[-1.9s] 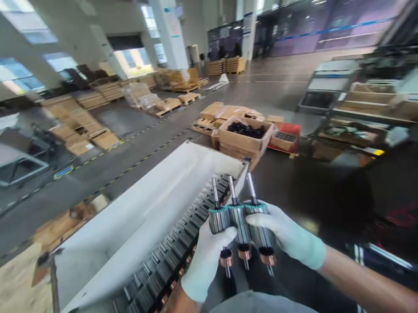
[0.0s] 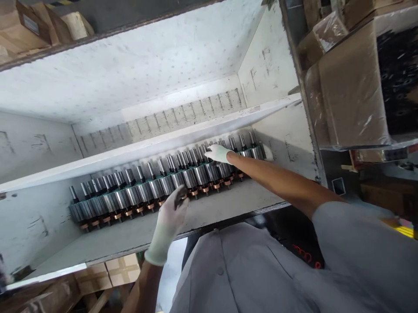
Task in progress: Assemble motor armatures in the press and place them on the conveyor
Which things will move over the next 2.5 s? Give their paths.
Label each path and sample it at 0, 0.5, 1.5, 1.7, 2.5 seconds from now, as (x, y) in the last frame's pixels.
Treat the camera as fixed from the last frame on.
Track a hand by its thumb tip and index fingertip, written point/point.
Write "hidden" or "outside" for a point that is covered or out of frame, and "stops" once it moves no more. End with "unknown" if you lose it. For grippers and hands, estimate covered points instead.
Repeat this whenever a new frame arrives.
motor armature with copper commutator: (223, 170) (222, 169) (222, 169) (222, 169) (211, 179)
left hand: (189, 197)/(184, 184) (152, 271)/(150, 260) (169, 266)/(169, 259) (171, 264)/(172, 258) (214, 175)/(218, 177)

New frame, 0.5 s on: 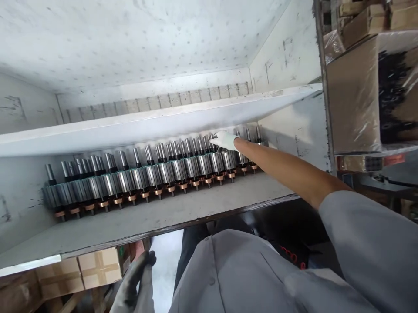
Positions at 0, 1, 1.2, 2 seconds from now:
left hand: (148, 266)/(144, 254) (167, 260)/(166, 253) (171, 258)/(170, 251) (229, 159)/(232, 163)
right hand: (209, 142)/(211, 141) (207, 144)/(211, 143) (208, 142)/(211, 140) (215, 136)/(214, 134)

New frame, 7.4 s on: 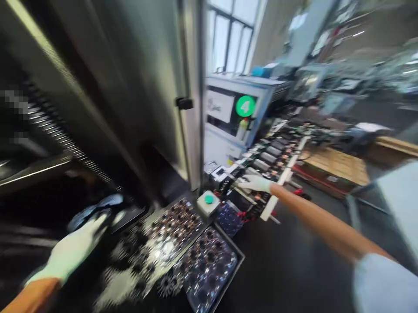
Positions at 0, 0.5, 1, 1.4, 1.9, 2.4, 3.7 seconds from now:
slotted steel rotor core: hidden hidden outside outside outside outside (71, 216)
left hand: (106, 221)/(109, 215) (27, 296)/(37, 263) outside outside outside outside (89, 208)/(83, 200)
right hand: (244, 186)/(246, 181) outside/(92, 302) outside/(64, 305) (123, 276)/(122, 264) (72, 197)/(65, 188) (78, 197)/(70, 196) (119, 267)/(112, 268)

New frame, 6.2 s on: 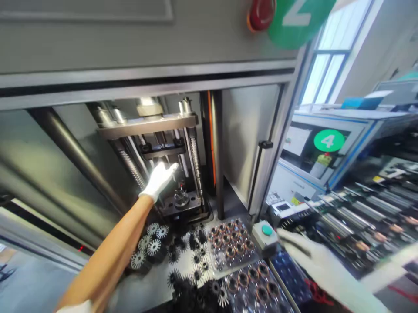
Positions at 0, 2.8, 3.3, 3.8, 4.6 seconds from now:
slotted steel rotor core: hidden hidden outside (90, 312) hidden

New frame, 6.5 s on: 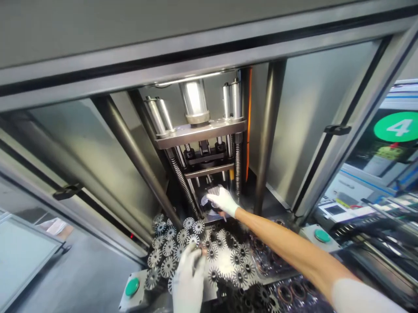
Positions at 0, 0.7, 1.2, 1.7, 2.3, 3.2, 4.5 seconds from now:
slotted steel rotor core: (214, 194) (413, 241) hidden hidden hidden hidden hidden
slotted steel rotor core: hidden hidden hidden (177, 285) (193, 255) (202, 225) (215, 178)
left hand: (205, 256)/(207, 254) (224, 202)/(216, 204) (223, 210)/(223, 203) (137, 295)/(144, 274) (190, 276)/(197, 265) (202, 230)/(201, 223) (217, 183)/(214, 178)
right hand: (210, 199)/(213, 196) (387, 245)/(396, 240) (310, 258)/(299, 244) (211, 266)/(210, 260) (250, 245)/(241, 237) (217, 186)/(215, 182) (248, 251)/(244, 251)

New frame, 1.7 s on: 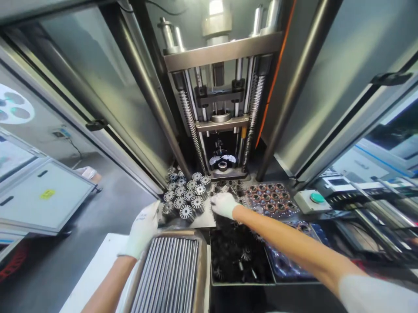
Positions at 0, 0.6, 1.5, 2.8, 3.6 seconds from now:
slotted steel rotor core: (186, 213) (200, 197) (211, 172) (226, 136) (228, 153)
left hand: (157, 213)/(161, 203) (197, 209)/(202, 203) (210, 176)/(209, 171) (227, 141)/(225, 136) (192, 232)/(191, 228)
right hand: (214, 205)/(213, 203) (250, 190)/(244, 186) (227, 146)/(225, 142) (246, 199)/(243, 199) (254, 191)/(247, 184)

